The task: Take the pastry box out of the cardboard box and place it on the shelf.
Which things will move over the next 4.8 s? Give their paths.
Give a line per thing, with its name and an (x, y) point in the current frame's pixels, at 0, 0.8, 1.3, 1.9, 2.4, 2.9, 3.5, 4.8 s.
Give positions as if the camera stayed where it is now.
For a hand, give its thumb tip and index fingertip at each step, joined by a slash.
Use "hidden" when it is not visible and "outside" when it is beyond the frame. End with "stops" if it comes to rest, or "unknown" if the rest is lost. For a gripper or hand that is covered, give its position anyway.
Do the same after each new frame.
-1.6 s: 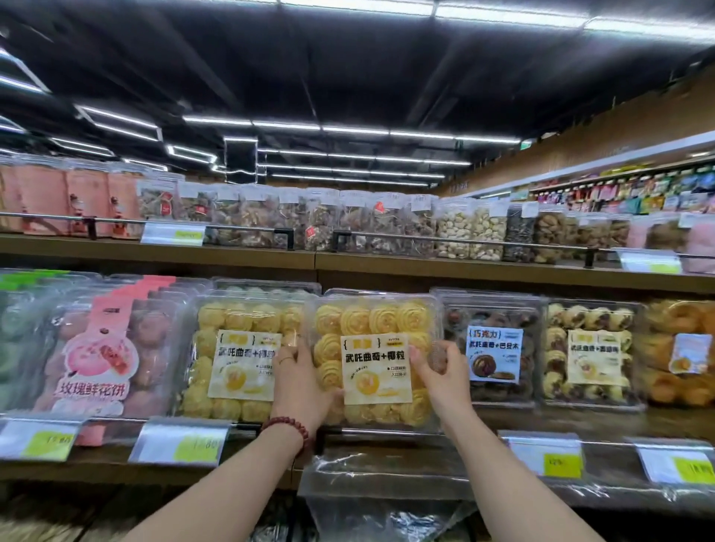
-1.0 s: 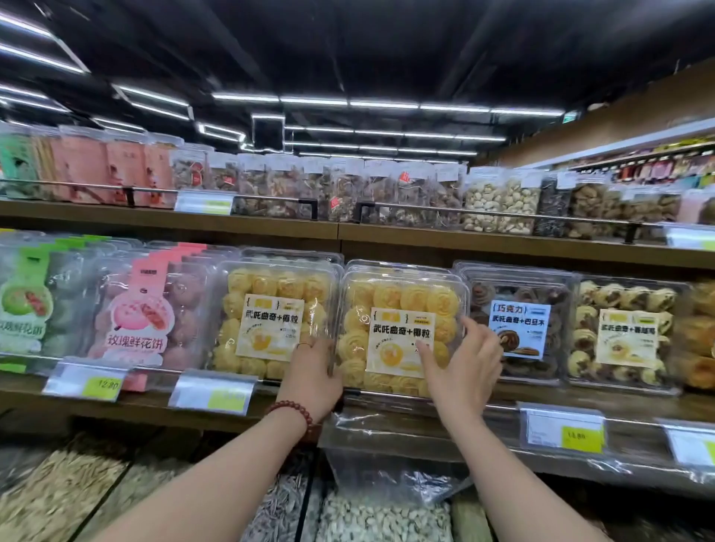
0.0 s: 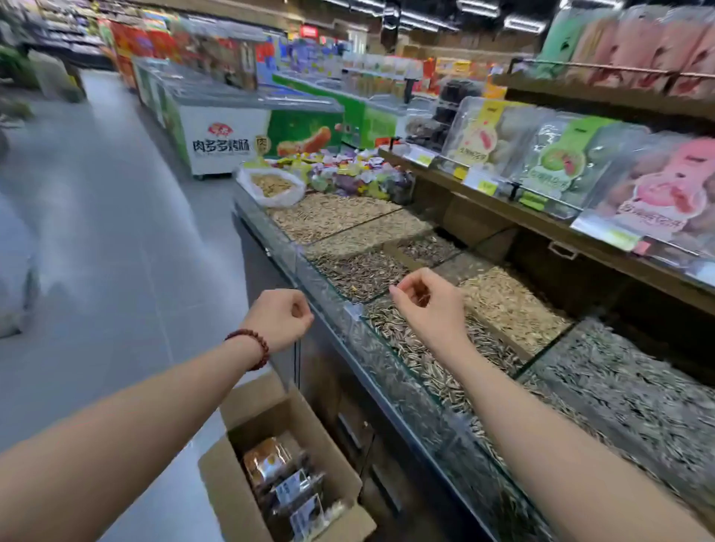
clear box of chocolate almond cookies: (290, 489) (290, 489) (286, 483) (286, 483) (271, 435) (294, 371) outside outside
left hand: (310, 315)/(308, 322) (242, 445)/(242, 451) (266, 476)/(267, 467) (278, 480)/(274, 466) (269, 426)/(267, 413) (270, 352)/(267, 345) outside outside
right hand: (392, 290)/(399, 296) (281, 445)/(279, 441) (286, 477)/(287, 457) (290, 475)/(284, 455) (278, 431)/(284, 418) (308, 367)/(333, 372) outside unknown

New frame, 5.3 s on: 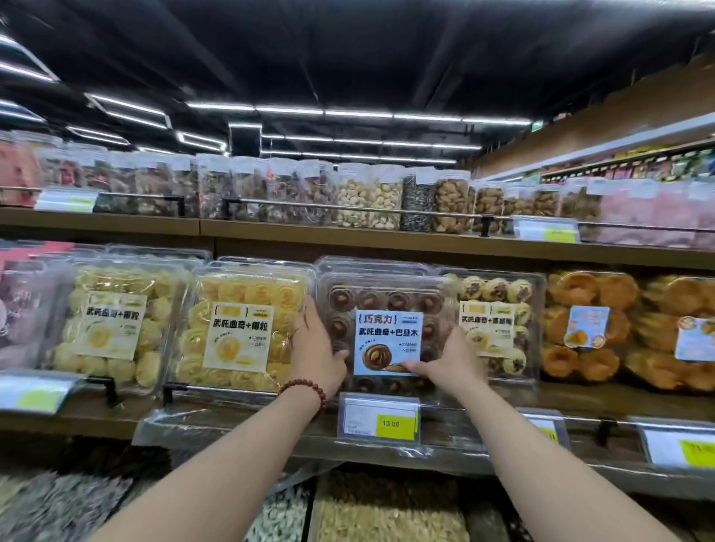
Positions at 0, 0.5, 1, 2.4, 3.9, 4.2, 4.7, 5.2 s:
clear box of chocolate almond cookies: (385, 335) (374, 333) (365, 335) stops
left hand: (346, 348)/(310, 293) (345, 374)/(346, 346) (105, 484)/(109, 494) unknown
right hand: (404, 362)/(447, 332) (392, 375)/(418, 318) (158, 469)/(162, 479) unknown

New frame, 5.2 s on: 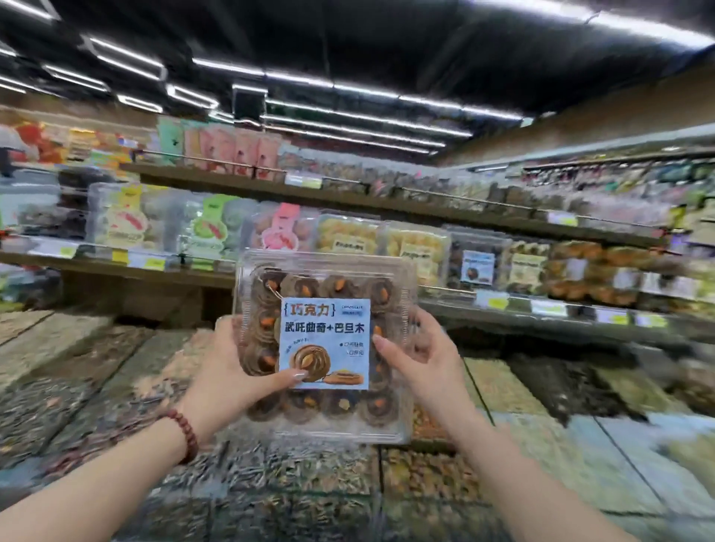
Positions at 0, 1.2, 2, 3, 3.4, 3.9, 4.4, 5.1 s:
clear box of chocolate almond cookies: (326, 344) (519, 257) (493, 270) (487, 268) stops
left hand: (302, 375)/(257, 324) (514, 271)/(477, 245) (489, 281)/(462, 264) (373, 366)/(372, 372) outside outside outside outside
right hand: (377, 338)/(402, 303) (536, 265)/(557, 242) (506, 276)/(520, 267) (406, 343)/(399, 331) outside outside outside outside

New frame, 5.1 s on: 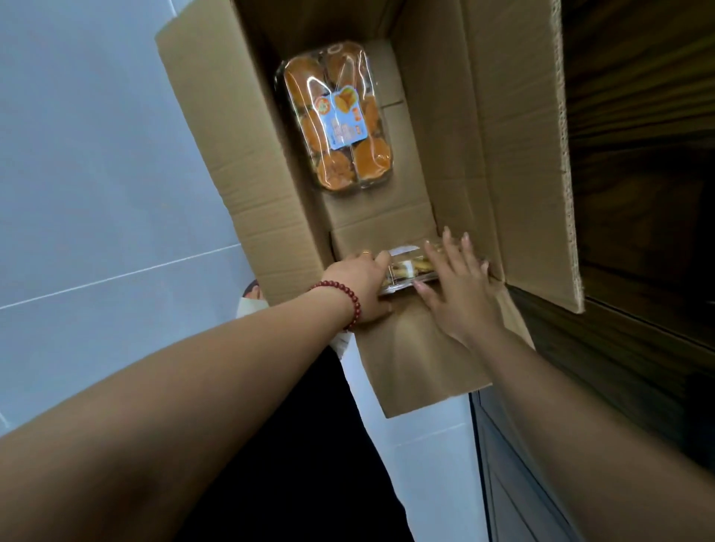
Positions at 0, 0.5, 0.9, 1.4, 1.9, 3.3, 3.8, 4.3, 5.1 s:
clear box of cranberry cookies: (407, 268) (398, 236) (511, 219) hidden hidden hidden hidden hidden hidden
left hand: (389, 304)/(381, 263) (381, 249)/(373, 211) (499, 198)/(499, 36) unknown
right hand: (417, 279)/(428, 236) (438, 258)/(436, 205) (572, 270)/(639, 175) unknown

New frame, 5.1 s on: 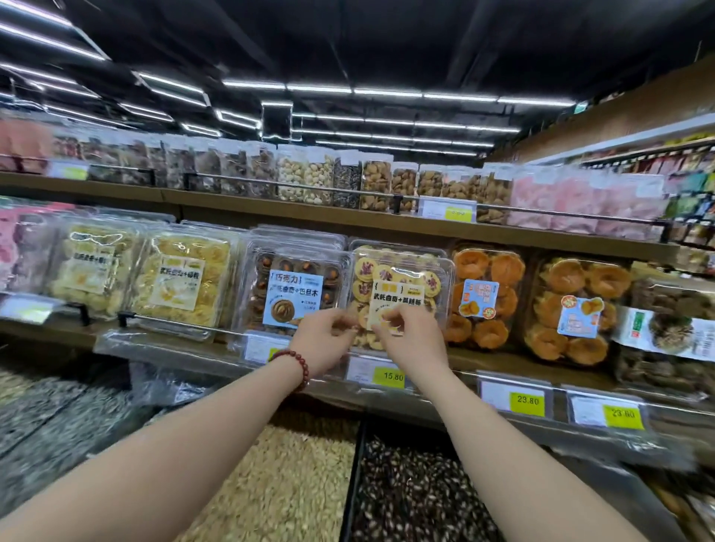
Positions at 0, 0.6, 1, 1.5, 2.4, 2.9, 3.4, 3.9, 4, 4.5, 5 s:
left hand: (354, 329)/(356, 323) outside unknown
right hand: (372, 321)/(382, 319) outside unknown

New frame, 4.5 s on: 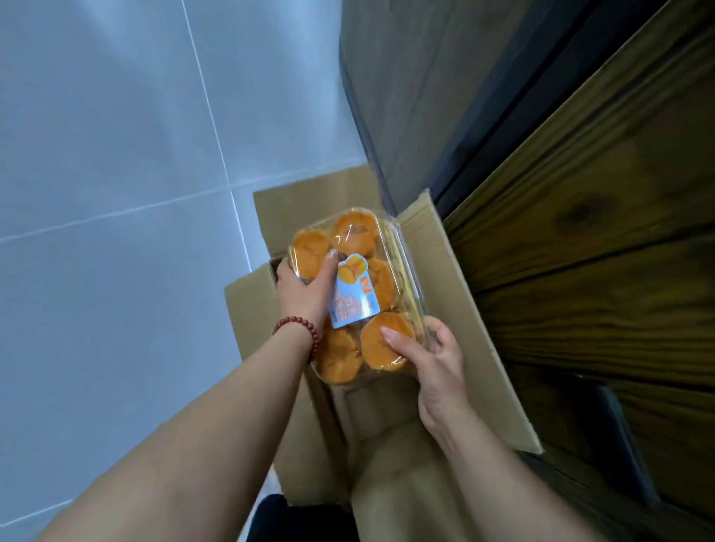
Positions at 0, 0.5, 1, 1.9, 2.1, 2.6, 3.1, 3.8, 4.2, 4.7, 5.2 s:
clear box of orange pastries: (353, 294) (614, 282) hidden hidden hidden hidden hidden hidden hidden hidden hidden

